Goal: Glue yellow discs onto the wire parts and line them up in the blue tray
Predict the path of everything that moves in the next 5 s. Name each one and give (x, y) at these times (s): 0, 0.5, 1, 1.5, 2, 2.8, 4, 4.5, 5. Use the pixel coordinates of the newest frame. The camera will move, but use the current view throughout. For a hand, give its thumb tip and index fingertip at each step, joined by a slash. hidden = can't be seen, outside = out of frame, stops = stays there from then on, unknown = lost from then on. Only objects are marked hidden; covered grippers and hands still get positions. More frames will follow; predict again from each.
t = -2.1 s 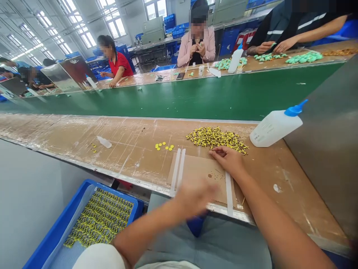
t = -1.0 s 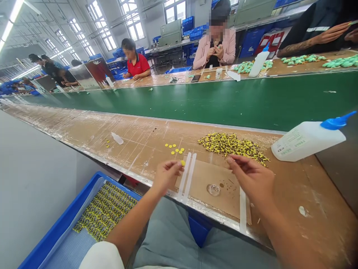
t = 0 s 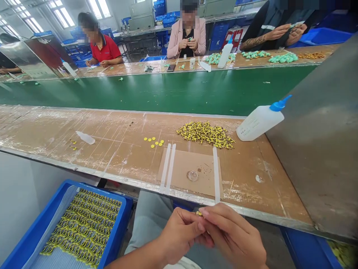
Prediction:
yellow disc: (191, 205) (214, 245) (207, 231) (164, 177) (164, 170) (173, 166) (173, 167) (172, 168) (183, 180)
yellow and black wire part: (199, 214) (201, 220) (206, 206) (219, 156) (216, 159) (196, 169) (195, 170) (197, 169) (189, 179)
left hand: (204, 227)/(211, 237) (222, 259)/(216, 244) (208, 237)/(204, 223) (163, 179)/(161, 175) (164, 172)/(162, 167) (174, 168)/(173, 164) (173, 168)/(172, 164) (173, 170)/(172, 164) (182, 181)/(183, 175)
right hand: (209, 220)/(205, 217) (207, 223)/(204, 221) (211, 207)/(210, 204) (220, 159)/(218, 158) (219, 160)/(217, 158) (199, 171)/(197, 168) (199, 172)/(194, 168) (201, 171)/(201, 168) (194, 180)/(194, 175)

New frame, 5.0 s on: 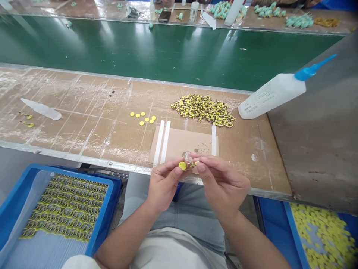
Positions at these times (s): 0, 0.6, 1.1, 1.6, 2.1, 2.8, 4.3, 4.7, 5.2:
yellow and black wire part: (192, 164) (190, 166) (189, 167) (188, 166) (188, 167) (188, 166) (185, 167) (186, 168) (186, 165)
left hand: (182, 167)/(182, 159) (183, 168)/(184, 159) (184, 168)/(184, 160) (183, 168)/(184, 159) (185, 169)/(184, 161) (186, 169)/(185, 161) (184, 173)/(181, 161) (185, 175)/(184, 162) (187, 173)/(184, 161)
right hand: (198, 165)/(201, 161) (194, 167)/(197, 165) (195, 168)/(197, 165) (192, 168)/(195, 166) (193, 168)/(195, 166) (193, 168)/(196, 166) (190, 169)/(193, 167) (192, 168)/(195, 165) (191, 165)/(193, 161)

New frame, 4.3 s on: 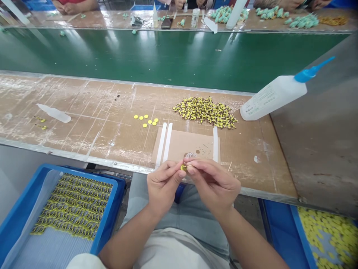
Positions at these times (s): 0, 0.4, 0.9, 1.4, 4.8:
left hand: (184, 173)/(182, 161) (186, 175)/(184, 163) (187, 173)/(184, 161) (185, 172)/(181, 163) (109, 141)/(113, 132)

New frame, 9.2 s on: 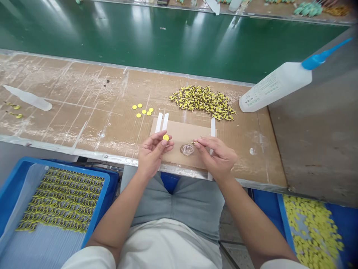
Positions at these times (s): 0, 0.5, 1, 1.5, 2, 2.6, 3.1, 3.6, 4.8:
yellow disc: (166, 137) (164, 137) (164, 137) (165, 137) (163, 137) (168, 147) (181, 161) (183, 164) (185, 164)
yellow and black wire part: (194, 141) (190, 143) (189, 144) (193, 143) (191, 143) (201, 146) (192, 163) (193, 165) (190, 165)
left hand: (168, 141)/(165, 133) (166, 140)/(163, 133) (166, 141)/(164, 133) (167, 141)/(165, 133) (164, 140)/(163, 134) (170, 150)/(168, 142) (183, 165)/(179, 156) (187, 169)/(182, 159) (188, 169)/(183, 159)
right hand: (198, 145)/(198, 142) (195, 146)/(193, 143) (193, 147)/(192, 144) (197, 144)/(197, 141) (194, 145)/(191, 144) (204, 146)/(207, 141) (196, 165)/(204, 160) (195, 168)/(205, 163) (194, 168)/(203, 163)

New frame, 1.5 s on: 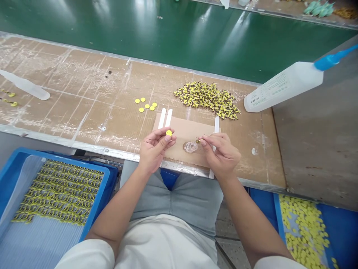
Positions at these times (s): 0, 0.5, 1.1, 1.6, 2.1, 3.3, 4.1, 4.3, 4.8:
yellow disc: (169, 133) (167, 133) (172, 143) (187, 158) (190, 161) stops
yellow and black wire part: (198, 140) (195, 140) (207, 143) (200, 160) (200, 162) (197, 162) (196, 161) stops
left hand: (171, 137)/(169, 129) (169, 136)/(167, 129) (175, 146)/(172, 138) (189, 162)/(185, 153) (193, 166)/(188, 156) (194, 166)/(189, 156) (193, 167)/(188, 156) stops
right hand: (202, 142)/(202, 139) (198, 142)/(196, 141) (210, 143)/(213, 139) (203, 162)/(213, 157) (201, 165)/(214, 160) (200, 166)/(211, 160) (199, 165)/(210, 160) (199, 164)/(210, 160) (197, 163)/(204, 158)

